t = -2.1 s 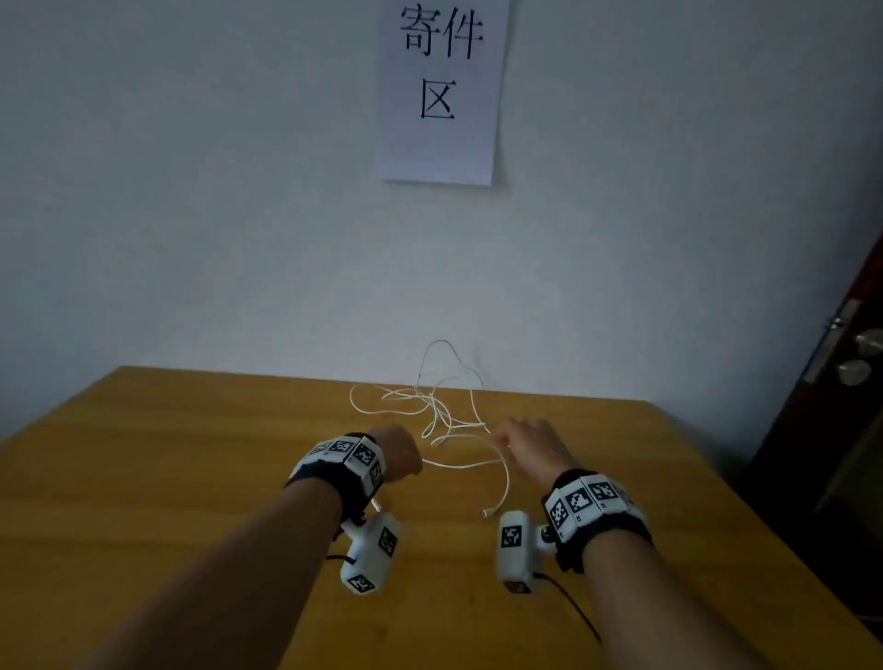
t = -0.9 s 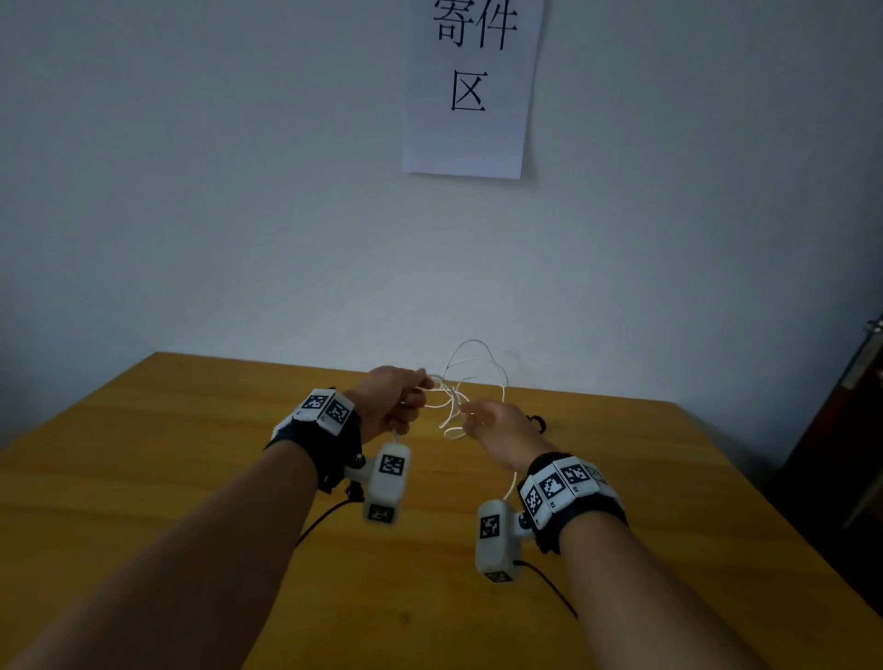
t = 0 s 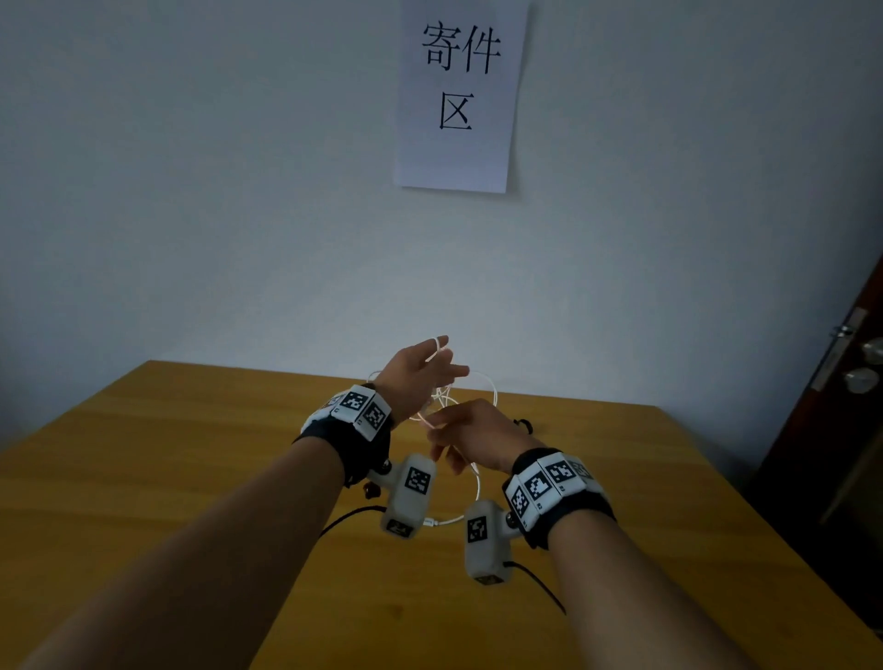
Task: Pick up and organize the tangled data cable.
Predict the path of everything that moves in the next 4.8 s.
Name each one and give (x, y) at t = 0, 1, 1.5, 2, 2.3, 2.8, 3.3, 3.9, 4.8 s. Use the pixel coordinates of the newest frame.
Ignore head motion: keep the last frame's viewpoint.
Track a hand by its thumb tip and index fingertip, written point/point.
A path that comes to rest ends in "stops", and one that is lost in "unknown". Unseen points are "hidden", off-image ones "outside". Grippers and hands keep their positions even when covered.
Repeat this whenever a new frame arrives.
white data cable: (446, 401) (461, 420) (451, 404) (441, 433) (447, 433) (454, 429) (457, 413) (446, 457) (458, 464)
left hand: (447, 349)/(446, 340) (453, 367)/(444, 388) (437, 317)/(445, 334) (440, 377)/(444, 394) (440, 406)/(440, 420) (449, 367)/(429, 379) (425, 327)/(418, 344) (453, 325)/(432, 344) (428, 391)/(396, 391)
right hand: (430, 430)/(423, 428) (466, 387)/(456, 397) (455, 435)/(455, 442) (448, 420)/(446, 424) (458, 409)/(458, 401) (469, 375)/(461, 404) (494, 358)/(450, 410) (448, 383)/(443, 438) (481, 412)/(489, 433)

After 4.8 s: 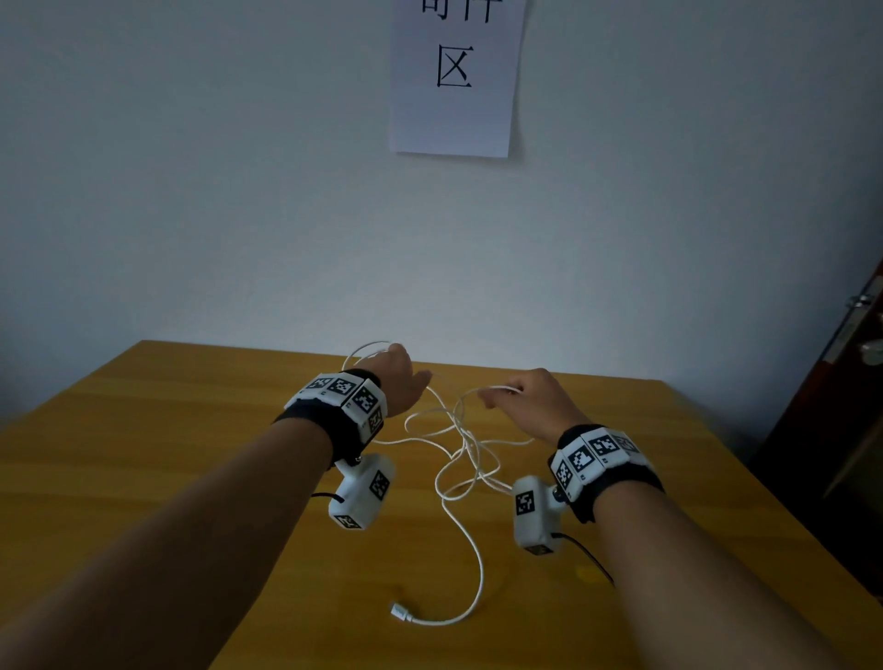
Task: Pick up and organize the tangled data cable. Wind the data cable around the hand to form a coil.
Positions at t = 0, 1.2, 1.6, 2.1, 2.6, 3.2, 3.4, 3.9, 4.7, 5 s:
white data cable: (459, 442) (467, 397) (454, 434) (440, 399) (478, 398) (477, 416) (473, 423) (456, 437) (456, 456) (463, 451)
left hand: (428, 368)/(395, 369) (365, 346)/(364, 368) (424, 345)/(413, 363) (426, 275)/(416, 303) (328, 298)/(342, 329) (273, 296)/(285, 313) (295, 300)/(317, 332) (366, 318)/(364, 325) (447, 328)/(434, 346) (445, 357)/(421, 376)
right hand: (483, 389)/(491, 411) (569, 384)/(569, 405) (488, 366)/(483, 333) (447, 407)/(456, 395) (535, 423)/(534, 439) (566, 443)/(567, 460) (545, 435)/(547, 452) (468, 358)/(450, 364) (425, 395)/(423, 412) (449, 396)/(439, 388)

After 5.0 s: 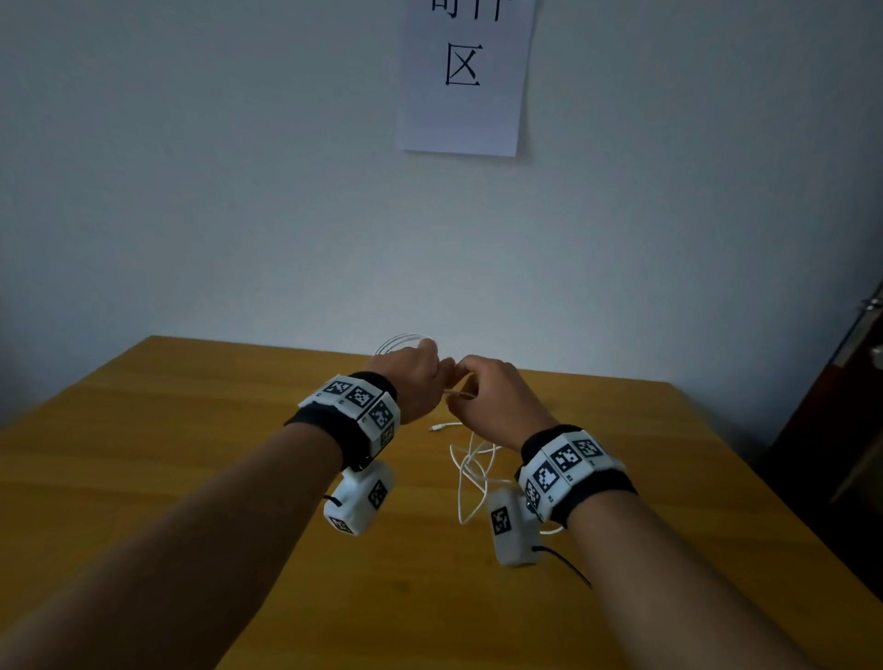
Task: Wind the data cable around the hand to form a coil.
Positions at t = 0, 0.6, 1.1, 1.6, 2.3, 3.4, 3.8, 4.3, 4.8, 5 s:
white data cable: (469, 449) (473, 445) (471, 418) (461, 415) (473, 410) (447, 429) (444, 410) (445, 393) (437, 402) (412, 384)
left hand: (451, 355)/(427, 373) (461, 377)/(440, 389) (453, 329)/(418, 344) (394, 305)/(375, 328) (328, 324)/(320, 337) (411, 307)/(388, 328) (379, 293)/(365, 317) (328, 285)/(322, 304) (299, 285)/(301, 301) (341, 288)/(331, 311)
right hand: (455, 394)/(445, 386) (451, 383)/(476, 414) (458, 414)/(465, 400) (487, 399)/(493, 428) (548, 422)/(545, 421) (453, 392)/(449, 396) (454, 422)/(452, 414) (515, 396)/(511, 417) (572, 440)/(576, 460) (557, 401)/(553, 419)

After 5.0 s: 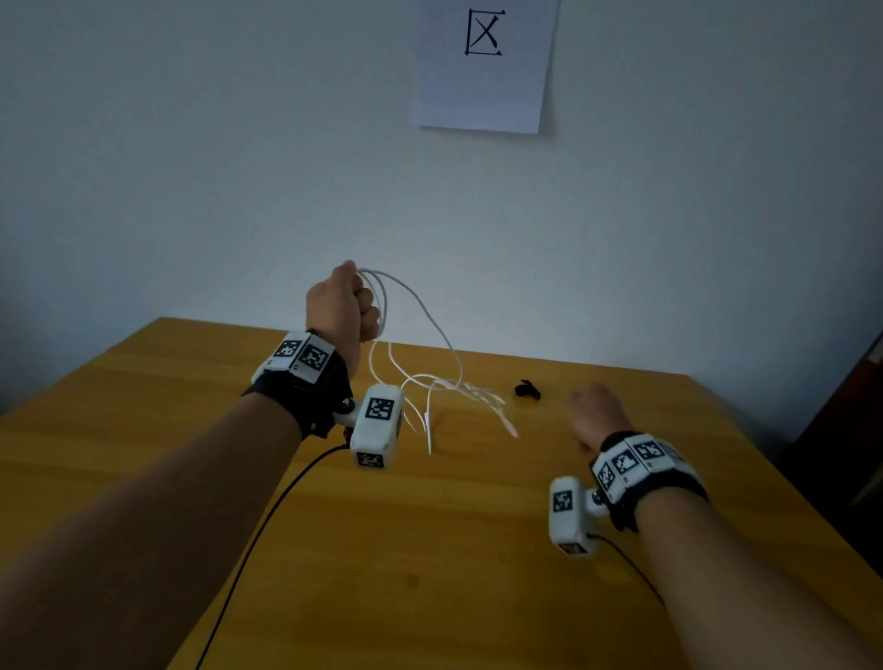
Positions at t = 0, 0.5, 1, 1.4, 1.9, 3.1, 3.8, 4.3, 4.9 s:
white data cable: (425, 373) (457, 371) (447, 406) (441, 398) (470, 410) (477, 407) (445, 389) (430, 402) (460, 406)
left hand: (352, 271)/(341, 295) (429, 285)/(406, 312) (489, 309)/(495, 350) (475, 346)/(455, 362) (482, 349)/(438, 373) (431, 297)/(393, 338) (437, 312)/(412, 341) (418, 298)/(447, 317) (457, 317)/(465, 366)
right hand: (574, 394)/(570, 413) (473, 347)/(466, 363) (442, 393)/(448, 419) (454, 409)/(456, 409) (492, 404)/(483, 389) (461, 438)/(498, 366) (438, 385)/(458, 424) (444, 414)/(476, 459) (474, 389)/(501, 372)

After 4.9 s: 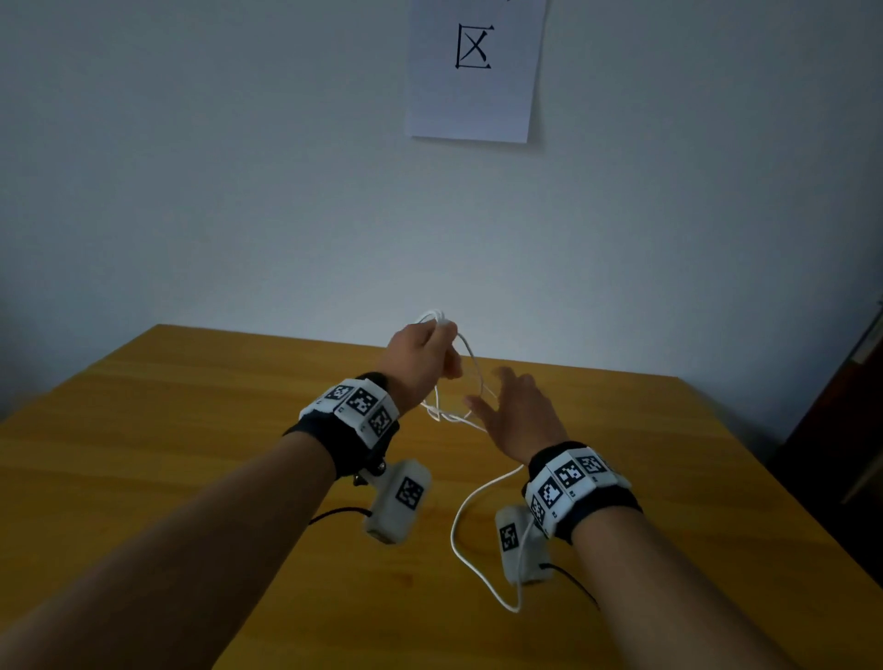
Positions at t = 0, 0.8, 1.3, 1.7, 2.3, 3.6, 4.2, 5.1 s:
white data cable: (453, 407) (456, 400) (440, 403) (437, 427) (407, 428) (447, 412) (448, 405) (469, 448)
left hand: (449, 321)/(457, 368) (327, 315)/(328, 324) (294, 295)/(293, 313) (394, 307)/(371, 327) (423, 355)/(404, 365) (338, 339)/(343, 344) (319, 336)/(325, 333) (309, 335)/(316, 340)
right hand: (467, 391)/(494, 375) (549, 434)/(558, 453) (582, 475)/(595, 480) (554, 427)/(563, 437) (403, 452)/(394, 429) (496, 444)/(474, 452) (486, 408)/(498, 457) (569, 422)/(554, 446)

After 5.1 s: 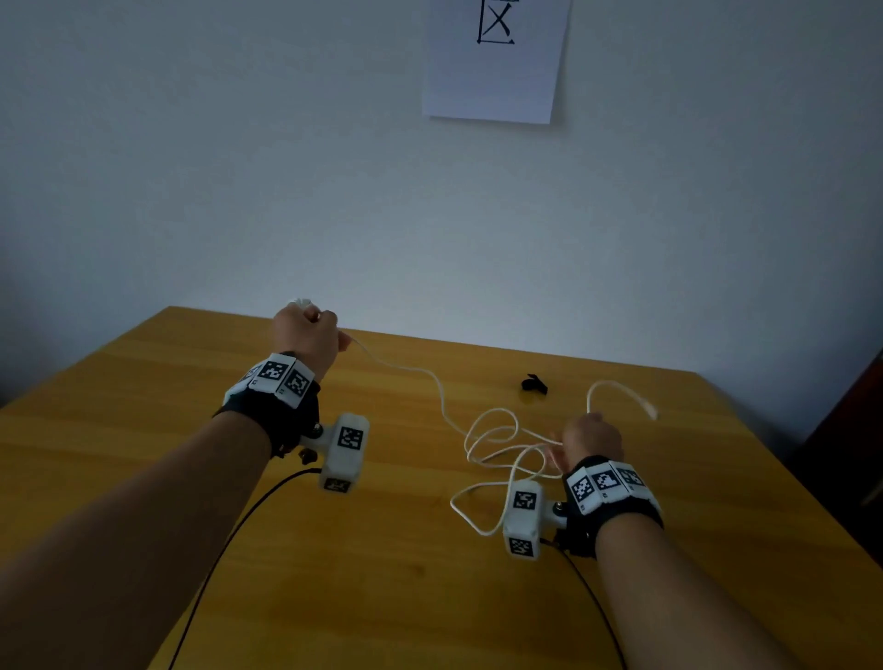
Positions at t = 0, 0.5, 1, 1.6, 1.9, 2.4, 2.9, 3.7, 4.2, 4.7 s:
white data cable: (483, 439) (464, 442) (434, 401) (425, 401) (430, 402) (446, 392) (471, 412) (457, 367) (437, 393) (448, 412)
left hand: (323, 320)/(330, 325) (413, 320)/(391, 349) (402, 301)/(374, 327) (449, 303)/(458, 336) (454, 350)/(432, 362) (460, 384)/(414, 356) (448, 367)/(422, 389) (425, 278)/(421, 297) (453, 313)/(459, 337) (459, 374)/(433, 390)
right hand: (586, 416)/(570, 439) (523, 358)/(533, 398) (447, 380)/(443, 410) (451, 429)/(425, 413) (474, 426)/(450, 407) (493, 401)/(497, 394) (494, 397)/(522, 409) (480, 423)/(495, 395) (499, 433)/(472, 425) (493, 407)/(489, 400)

